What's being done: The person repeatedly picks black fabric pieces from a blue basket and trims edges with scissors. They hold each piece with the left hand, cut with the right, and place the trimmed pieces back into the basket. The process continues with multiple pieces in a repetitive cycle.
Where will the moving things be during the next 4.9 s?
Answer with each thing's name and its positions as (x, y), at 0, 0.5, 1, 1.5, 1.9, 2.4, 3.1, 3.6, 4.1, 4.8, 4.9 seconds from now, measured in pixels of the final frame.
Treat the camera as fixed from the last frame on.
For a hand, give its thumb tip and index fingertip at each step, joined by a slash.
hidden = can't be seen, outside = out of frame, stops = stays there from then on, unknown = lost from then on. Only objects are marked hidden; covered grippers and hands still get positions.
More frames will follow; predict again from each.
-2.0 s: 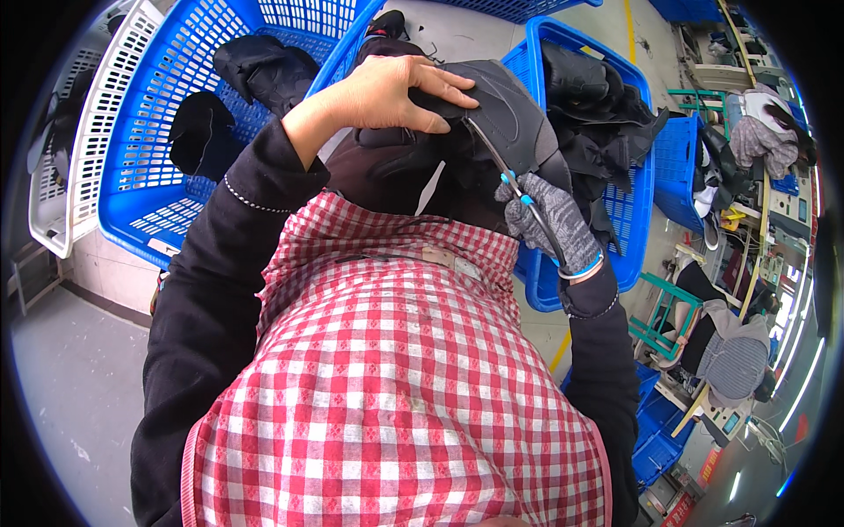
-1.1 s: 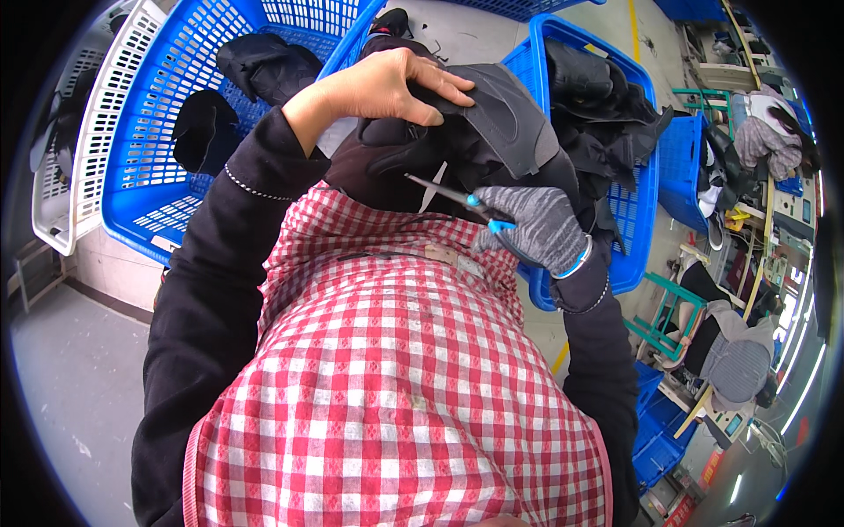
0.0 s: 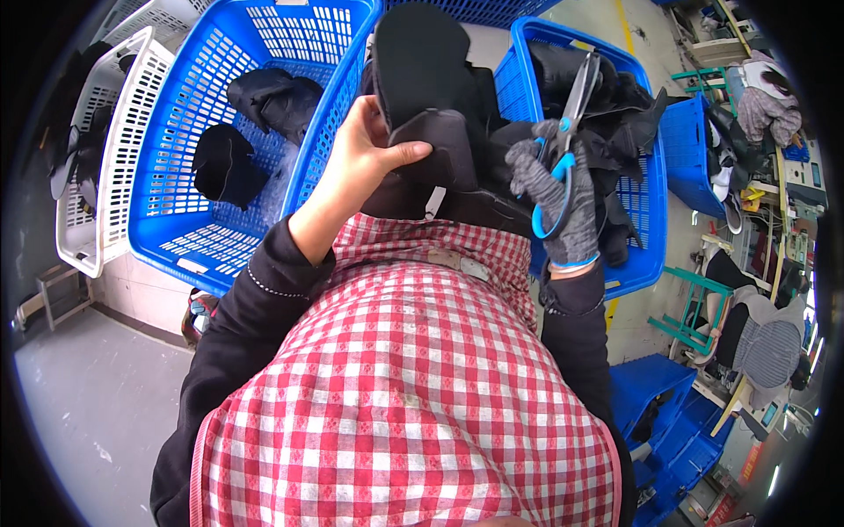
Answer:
blue-handled scissors: (566, 148) (537, 143) (551, 143) (503, 186) (492, 202) (488, 206) (489, 209) (496, 210) (507, 220) (514, 219) (516, 217)
black fabric shoe upper: (442, 112) (450, 119) (442, 114) (427, 112) (441, 126) (440, 127) (437, 128) (437, 128) (443, 140) stops
left hand: (436, 146)/(410, 98) (469, 138)/(468, 105) (472, 158)/(476, 125) (454, 122)/(452, 108) (461, 149)/(468, 145) (457, 153)/(466, 150) (463, 159)/(471, 154) (461, 167)/(470, 159) (450, 184)/(452, 170) stops
right hand: (520, 150)/(532, 122) (493, 162)/(513, 132) (507, 156)/(526, 125) (491, 191)/(476, 181) (489, 198)/(472, 191) (490, 197)/(472, 194) (488, 213)/(469, 202) (504, 210)/(479, 206) (500, 233)/(488, 219) (520, 242)/(500, 231) (513, 238)/(499, 224)

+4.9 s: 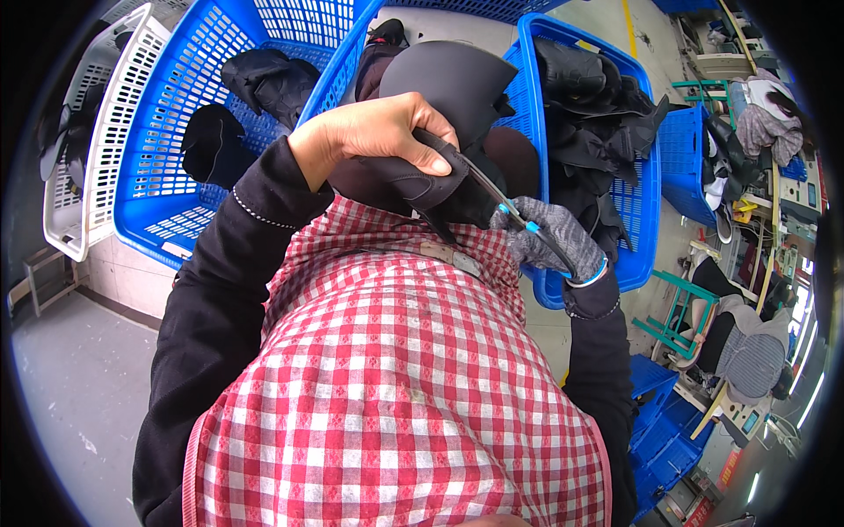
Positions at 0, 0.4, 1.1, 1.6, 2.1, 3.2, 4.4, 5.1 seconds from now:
blue-handled scissors: (514, 215) (518, 217) (513, 211) (542, 176) (494, 186) (542, 172) (549, 143) (522, 132)
black fabric shoe upper: (446, 132) (448, 136) (445, 136) (448, 135) (435, 138) (401, 133) (396, 150) (382, 147)
left hand: (446, 180)/(449, 167) (445, 183)/(448, 166) (444, 185)/(450, 170) (451, 167)/(453, 156) (430, 93)/(426, 115) (375, 81)/(381, 78) (361, 18)/(373, 39) (448, 80)/(457, 104)
right hand: (510, 236)/(497, 220) (523, 227)/(503, 227) (504, 242)/(505, 208) (530, 172)/(520, 159) (463, 192)/(482, 167) (515, 173)/(527, 152) (504, 147)/(524, 123) (459, 140)/(495, 113)

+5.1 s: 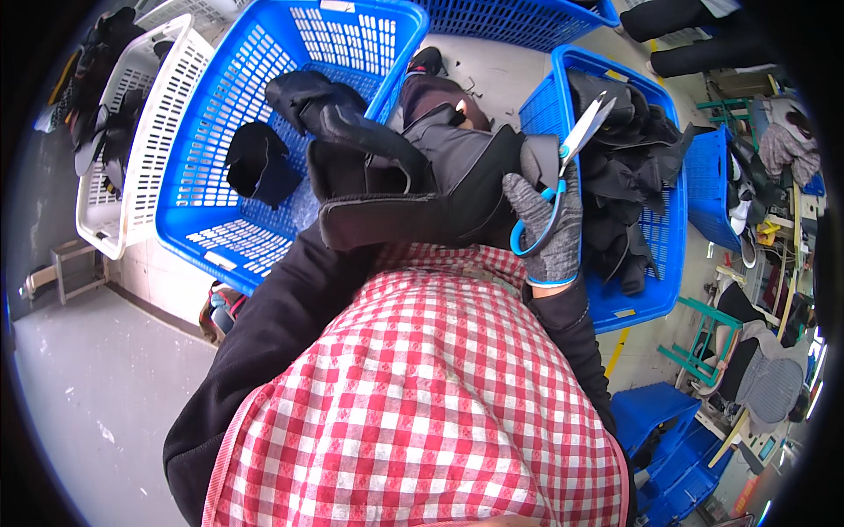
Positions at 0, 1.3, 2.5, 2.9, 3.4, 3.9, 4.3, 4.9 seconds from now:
blue-handled scissors: (559, 174) (533, 186) (611, 205) (674, 224) (613, 196) (608, 216) (608, 219) (596, 202)
black fabric shoe upper: (429, 182) (421, 158) (345, 142) stops
black fabric shoe upper: (620, 180) (620, 180) (615, 180) (628, 182) (547, 173) (544, 182) (525, 197) (509, 218)
left hand: (490, 118)/(498, 141) (357, 55)/(374, 66) (351, 84)/(346, 66) (522, 109)/(534, 82) (503, 143)/(523, 94) (557, 122)/(566, 111) (513, 155)/(518, 137) (512, 178)/(528, 162)
right hand: (503, 182)/(535, 155) (507, 201)/(513, 167) (607, 189)/(614, 201) (652, 221)/(656, 213) (587, 213)/(597, 182) (586, 227)/(596, 200) (585, 227)/(589, 206) (600, 214)/(604, 189)

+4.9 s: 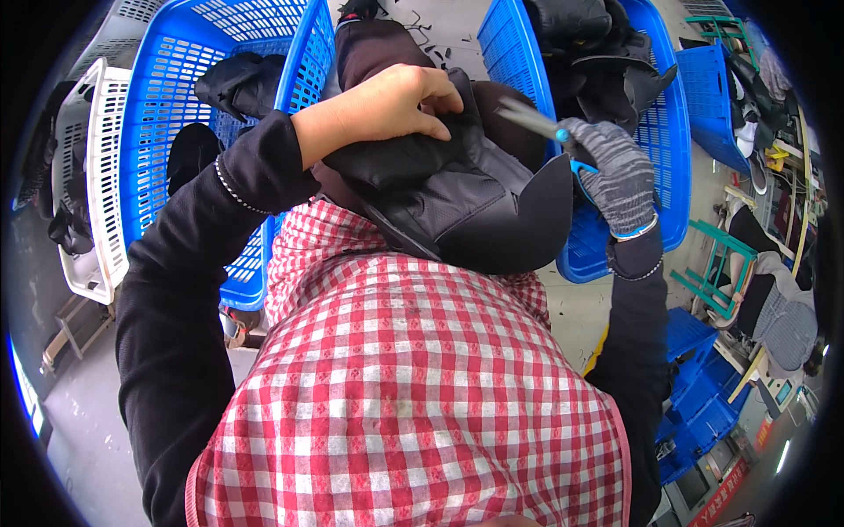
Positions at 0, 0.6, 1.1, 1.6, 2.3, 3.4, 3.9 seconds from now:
blue-handled scissors: (564, 140) (551, 144) (546, 138) (539, 135) (606, 146) (508, 137) (516, 142)
black fabric shoe upper: (451, 182) (455, 197) (462, 196) (463, 198) (440, 166) (415, 71) (420, 82)
left hand: (442, 133)/(459, 108) (463, 130)/(467, 117) (469, 122)/(474, 116) (477, 115)/(479, 106) (401, 61)/(404, 41) (470, 166)/(498, 134) (441, 135)/(454, 122)
right hand: (573, 155)/(572, 121) (581, 149)/(564, 118) (574, 138)/(559, 112) (565, 137)/(546, 111) (580, 160)/(583, 142) (469, 155)/(481, 125) (465, 161)/(492, 125)

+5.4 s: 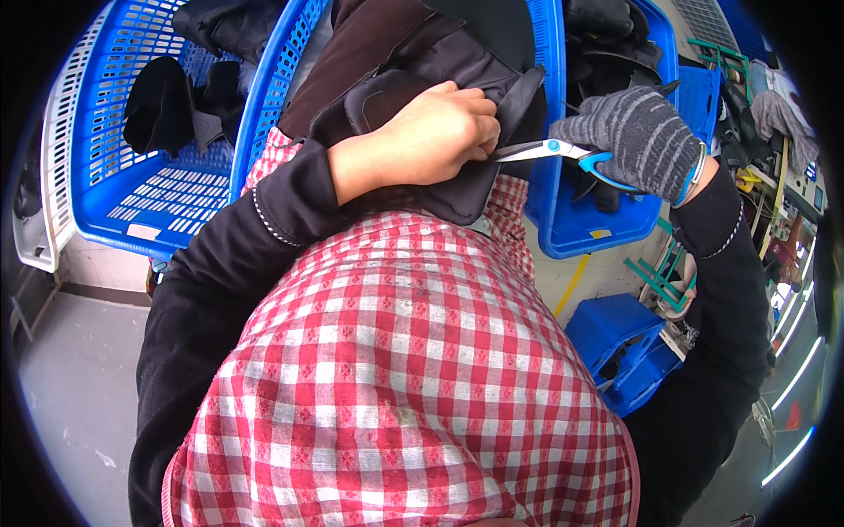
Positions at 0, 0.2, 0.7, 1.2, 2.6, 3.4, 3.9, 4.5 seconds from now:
blue-handled scissors: (564, 150) (561, 157) (549, 154) (583, 108) (485, 155) (485, 158) (486, 154) (497, 138)
black fabric shoe upper: (448, 92) (449, 96) (445, 93) (437, 76) (426, 80) (429, 82) (432, 80) (427, 73)
left hand: (482, 155)/(480, 147) (480, 157)/(479, 149) (487, 131)/(475, 130) (448, 180)/(492, 128) (443, 91)/(437, 43) (445, 95)/(438, 42) (452, 99)/(443, 40) (454, 90)/(442, 46)
right hand: (587, 151)/(562, 128) (587, 157)/(557, 138) (571, 149)/(546, 127) (558, 116)/(566, 94) (455, 171)/(454, 131) (446, 166)/(453, 126) (462, 166)/(465, 135) (476, 153)/(467, 123)

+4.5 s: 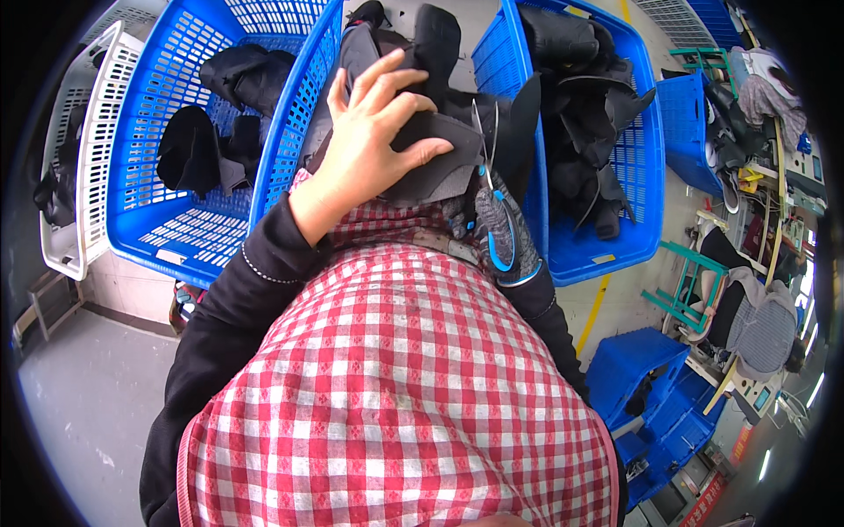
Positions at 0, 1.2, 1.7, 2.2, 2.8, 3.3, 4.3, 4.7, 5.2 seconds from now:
black fabric shoe upper: (425, 132) (426, 116) (420, 112) (419, 111) (419, 113) (420, 115) hidden hidden hidden
left hand: (448, 145)/(434, 108) (436, 134)/(424, 92) (426, 129)/(426, 90) (427, 138)/(444, 76) (436, 142)/(410, 16) (443, 146)/(420, 19) unknown
right hand: (472, 196)/(464, 171) (470, 200)/(459, 176) (482, 200)/(456, 194) (483, 196)/(464, 181) (483, 196)/(469, 173) (481, 189)/(473, 156) (467, 185)/(472, 157) (462, 184)/(469, 152) (457, 184)/(466, 154)

